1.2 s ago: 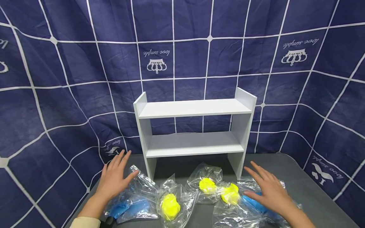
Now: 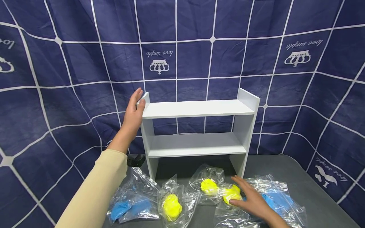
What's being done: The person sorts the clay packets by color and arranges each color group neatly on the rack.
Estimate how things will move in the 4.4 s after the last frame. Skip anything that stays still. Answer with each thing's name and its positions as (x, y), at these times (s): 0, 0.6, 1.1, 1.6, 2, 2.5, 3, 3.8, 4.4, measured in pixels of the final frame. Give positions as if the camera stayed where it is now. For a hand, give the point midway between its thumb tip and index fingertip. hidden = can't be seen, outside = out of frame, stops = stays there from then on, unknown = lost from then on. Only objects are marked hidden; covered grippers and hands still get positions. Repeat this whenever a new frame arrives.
yellow clay in clear bag: (231, 195) (231, 195) (230, 198) (231, 198) (232, 198) (234, 195) (240, 180) (236, 128) (237, 99)
left hand: (138, 93) (140, 98) stops
right hand: (229, 191) (227, 197) (227, 200) (227, 200) (228, 200) (231, 197) (237, 182) (235, 127) (236, 97)

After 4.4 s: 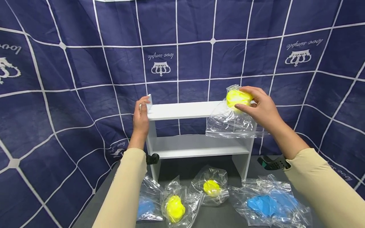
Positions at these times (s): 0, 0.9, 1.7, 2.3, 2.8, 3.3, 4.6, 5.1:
yellow clay in clear bag: (238, 99) (235, 101) (232, 104) stops
right hand: (237, 97) (234, 98) (234, 98) (233, 112) (226, 137) (217, 162) (208, 188) (209, 189)

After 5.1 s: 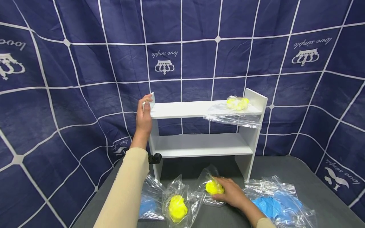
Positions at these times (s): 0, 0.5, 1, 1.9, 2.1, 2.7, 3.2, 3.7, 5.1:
yellow clay in clear bag: (214, 187) (214, 188) (217, 185) (216, 176) (215, 178) (211, 153) (215, 117) (215, 101) (215, 104)
right hand: (211, 190) (212, 191) (216, 186) (219, 174) (216, 173) (215, 148) (224, 110) (220, 92) (218, 92)

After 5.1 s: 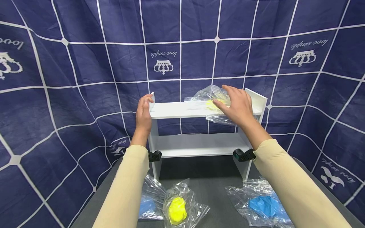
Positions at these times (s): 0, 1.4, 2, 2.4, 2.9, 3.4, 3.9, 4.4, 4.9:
yellow clay in clear bag: (177, 210) (177, 210) (177, 210) (177, 210) (178, 211) (178, 212) (178, 212) (181, 201) (184, 192)
right hand: (218, 93) (184, 178) (179, 201) (177, 208) (177, 213) (179, 213) (180, 213) (184, 201) (188, 191)

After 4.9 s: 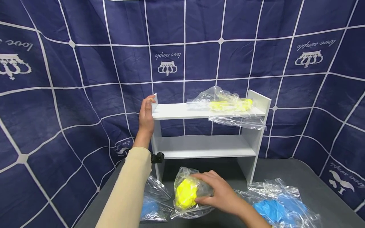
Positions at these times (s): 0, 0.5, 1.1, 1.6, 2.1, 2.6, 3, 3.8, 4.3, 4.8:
yellow clay in clear bag: (186, 193) (187, 163) (189, 110) (190, 92) (188, 100) (187, 101) (186, 105) stops
right hand: (190, 192) (193, 162) (196, 107) (194, 86) (190, 95) (191, 95) (195, 104) (211, 144) (225, 168) (243, 187)

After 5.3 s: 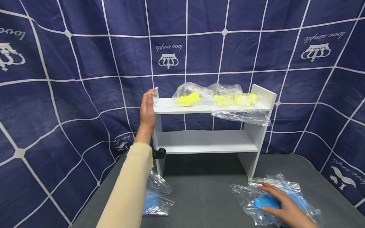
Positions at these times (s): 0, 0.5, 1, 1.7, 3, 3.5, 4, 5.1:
blue clay in clear bag: (266, 203) (267, 206) (266, 207) (263, 200) (239, 153) (236, 142) stops
right hand: (259, 201) (263, 210) (262, 212) (258, 202) (235, 153) (233, 142) (234, 138) (244, 146)

